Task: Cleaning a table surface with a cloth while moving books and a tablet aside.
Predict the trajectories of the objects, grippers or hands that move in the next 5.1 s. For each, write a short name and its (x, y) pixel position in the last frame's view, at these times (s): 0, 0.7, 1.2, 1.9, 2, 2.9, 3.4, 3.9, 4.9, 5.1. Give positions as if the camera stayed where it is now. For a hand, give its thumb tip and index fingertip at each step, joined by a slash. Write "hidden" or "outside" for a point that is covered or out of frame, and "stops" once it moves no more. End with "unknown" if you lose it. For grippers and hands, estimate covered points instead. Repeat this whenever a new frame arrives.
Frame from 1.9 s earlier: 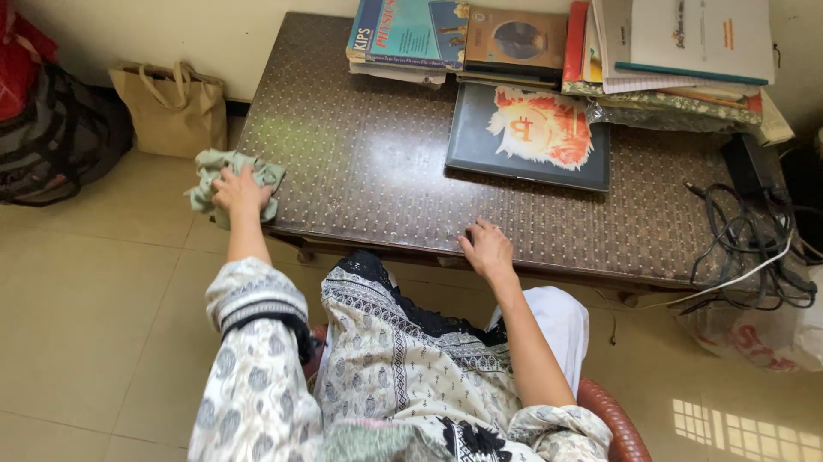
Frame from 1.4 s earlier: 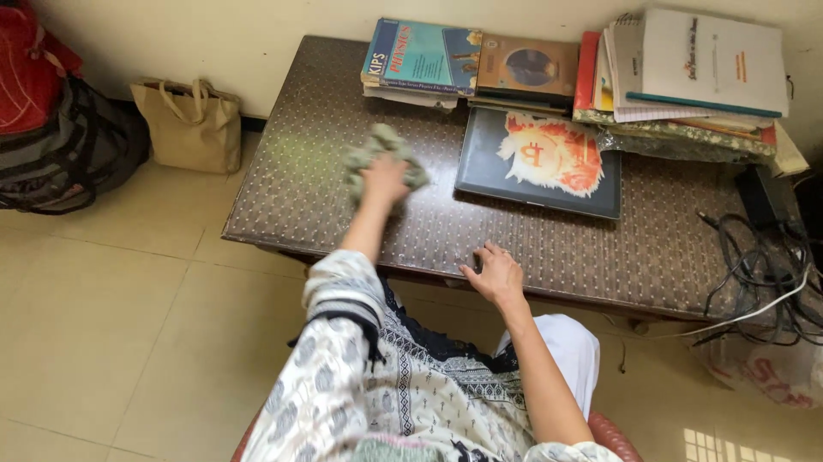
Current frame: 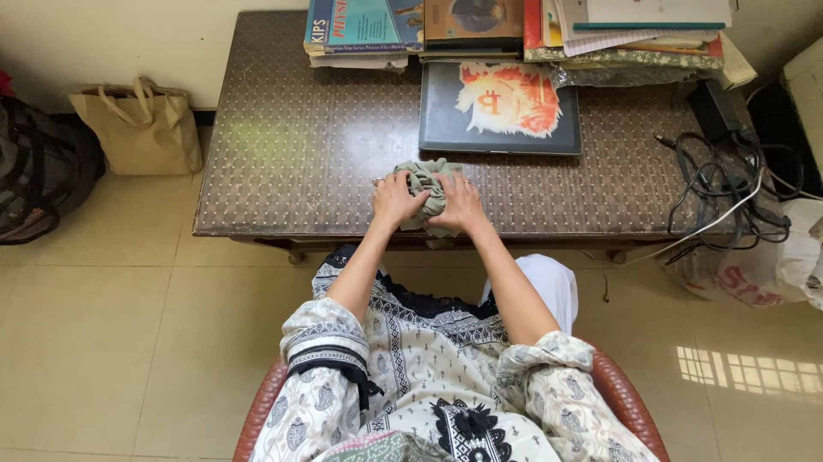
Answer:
crumpled green cloth: (426, 193) (548, 189) (388, 181) (556, 187) (573, 185) (507, 186) (459, 186) (422, 189) (340, 137) (371, 103)
left hand: (427, 194)/(407, 172) (368, 199)/(347, 173) (366, 200)/(347, 175) (350, 198)/(342, 178) (351, 198)/(342, 178) (348, 199)/(341, 179) (349, 199)/(341, 180) (342, 199)/(340, 185) (340, 198)/(324, 177) (339, 198)/(322, 176)
right hand: (426, 224)/(434, 172) (538, 214)/(576, 178) (381, 200)/(401, 163) (552, 211)/(569, 177) (558, 209)/(600, 180) (509, 207)/(523, 182) (461, 207)/(472, 181) (435, 208)/(438, 175) (363, 153)/(370, 127) (376, 122)/(393, 100)

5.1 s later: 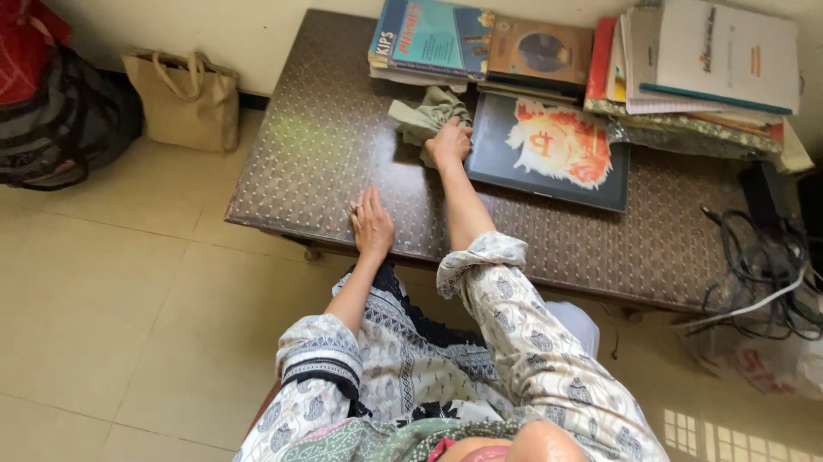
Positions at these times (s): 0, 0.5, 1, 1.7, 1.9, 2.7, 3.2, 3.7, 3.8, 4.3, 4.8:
crumpled green cloth: (432, 121) (374, 141) (400, 150) (392, 160) (404, 177) (405, 189) (291, 190) (438, 181) (422, 182) (265, 202) (328, 172)
left hand: (384, 211)/(372, 186) (384, 208)/(367, 178) (384, 204)/(362, 177) (398, 208)/(371, 179) (401, 194)/(388, 171) (434, 210)/(414, 166) (330, 192)/(286, 168) (464, 212)/(446, 164) (447, 214)/(434, 166) (301, 211)/(261, 181) (364, 184)/(333, 150)
right hand: (433, 140)/(455, 121) (393, 159)/(398, 133) (411, 168)/(426, 151) (411, 186)/(424, 151) (408, 207)/(423, 174) (451, 222)/(458, 212) (451, 224)/(453, 219) (463, 217)/(484, 199) (462, 217)/(479, 201) (460, 218)/(466, 206) (460, 218)/(471, 204)

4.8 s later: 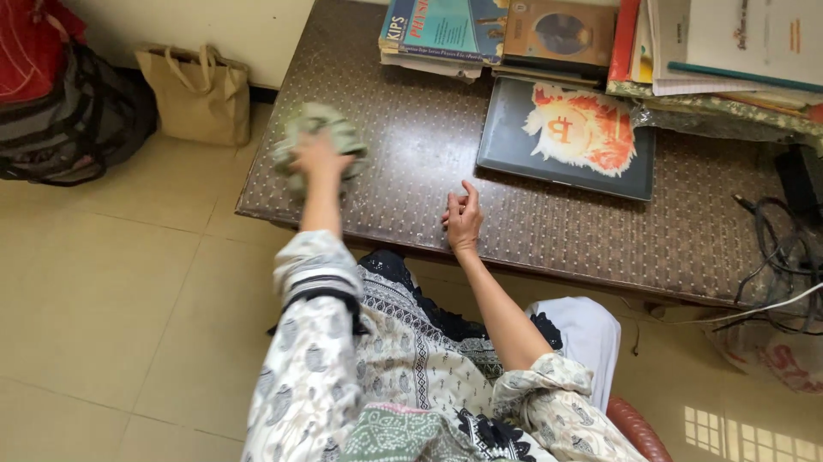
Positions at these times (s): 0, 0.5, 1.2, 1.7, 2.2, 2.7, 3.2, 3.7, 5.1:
crumpled green cloth: (319, 148) (412, 181) (294, 169) (463, 190) (412, 194) (394, 185) (426, 193) (245, 178) (428, 201)
left hand: (355, 160)/(324, 126) (431, 213)/(431, 169) (326, 186)/(297, 149) (481, 225)/(482, 180) (413, 225)/(418, 189) (431, 205)/(405, 166) (428, 224)/(440, 190) (275, 192)/(254, 168) (436, 231)/(440, 191)
right hand: (450, 194)/(462, 181) (461, 188)/(456, 190) (459, 189)/(450, 196) (509, 195)/(506, 192) (409, 217)/(421, 184) (392, 187)/(404, 159) (470, 210)/(474, 200) (480, 218)/(485, 217) (494, 219)/(497, 203)

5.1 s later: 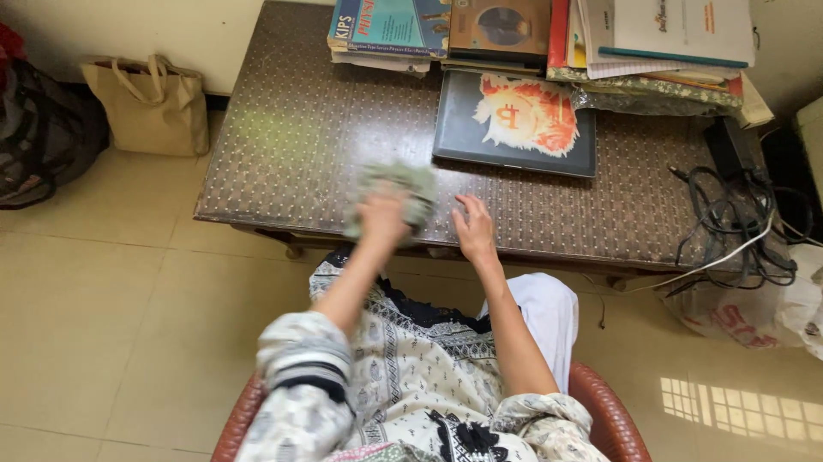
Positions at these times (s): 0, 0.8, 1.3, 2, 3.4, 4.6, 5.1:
crumpled green cloth: (393, 200) (366, 186) (391, 191) (499, 205) (358, 161) (396, 188) (492, 194)
left hand: (405, 229)/(404, 189) (368, 207)/(371, 175) (394, 224)/(396, 183) (493, 228)/(507, 201) (376, 183)/(369, 148) (403, 214)/(407, 181) (488, 219)/(495, 195)
right hand: (457, 212)/(459, 196) (369, 202)/(369, 171) (397, 216)/(396, 180) (498, 219)/(511, 194) (408, 249)/(398, 215) (439, 208)/(453, 182) (487, 213)/(496, 182)

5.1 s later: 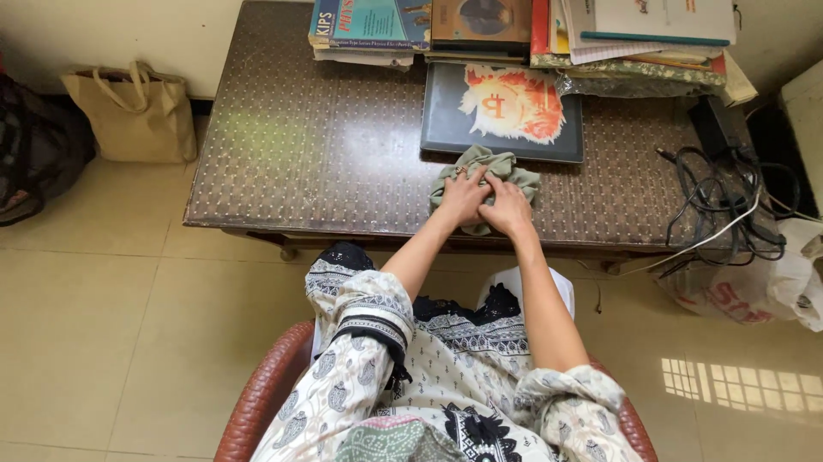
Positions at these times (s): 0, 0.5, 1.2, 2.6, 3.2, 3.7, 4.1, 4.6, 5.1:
crumpled green cloth: (485, 186) (385, 175) (456, 184) (306, 176) (381, 173) (202, 194) (368, 171) (396, 206) (381, 168)
left hand: (482, 211)/(489, 187) (386, 201)/(385, 174) (459, 212)/(463, 182) (327, 201)/(313, 164) (389, 190)/(390, 163) (231, 209)/(205, 186) (377, 196)/(380, 161) (393, 240)/(407, 208) (384, 197)/(391, 167)
right hand: (481, 206)/(488, 174) (380, 194)/(380, 157) (453, 206)/(459, 172) (453, 228)/(457, 221) (476, 224)/(470, 209) (470, 224)/(468, 213) (468, 223)/(470, 208) (405, 250)/(412, 202) (391, 203)/(397, 153)

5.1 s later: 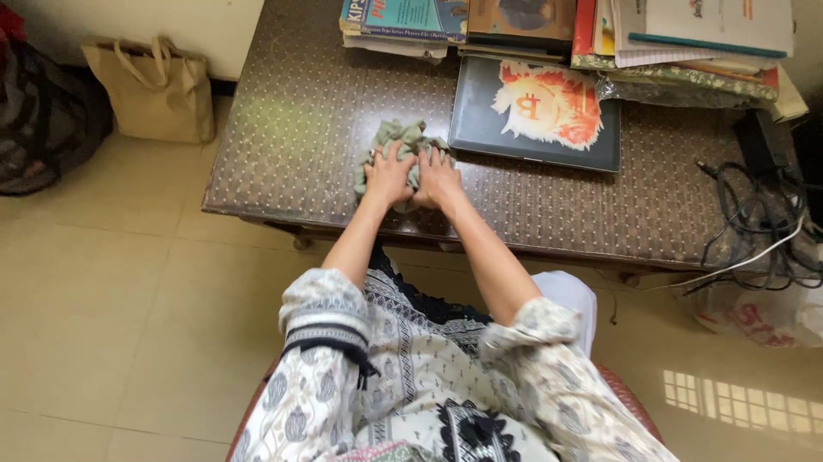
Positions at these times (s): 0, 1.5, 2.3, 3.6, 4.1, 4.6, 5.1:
crumpled green cloth: (405, 160) (505, 187) (594, 211) (370, 163) (594, 214) (408, 185) (391, 169)
left hand: (406, 191)/(415, 160) (484, 191)/(489, 167) (371, 197)/(355, 168) (341, 181)/(307, 162) (340, 183)/(321, 167) (336, 173)/(329, 166) (427, 186)/(397, 157)
right hand: (412, 197)/(422, 146) (476, 206)/(510, 162) (553, 218)/(598, 191) (369, 194)/(361, 152) (553, 229)/(595, 199) (375, 209)/(403, 167) (370, 195)/(378, 165)

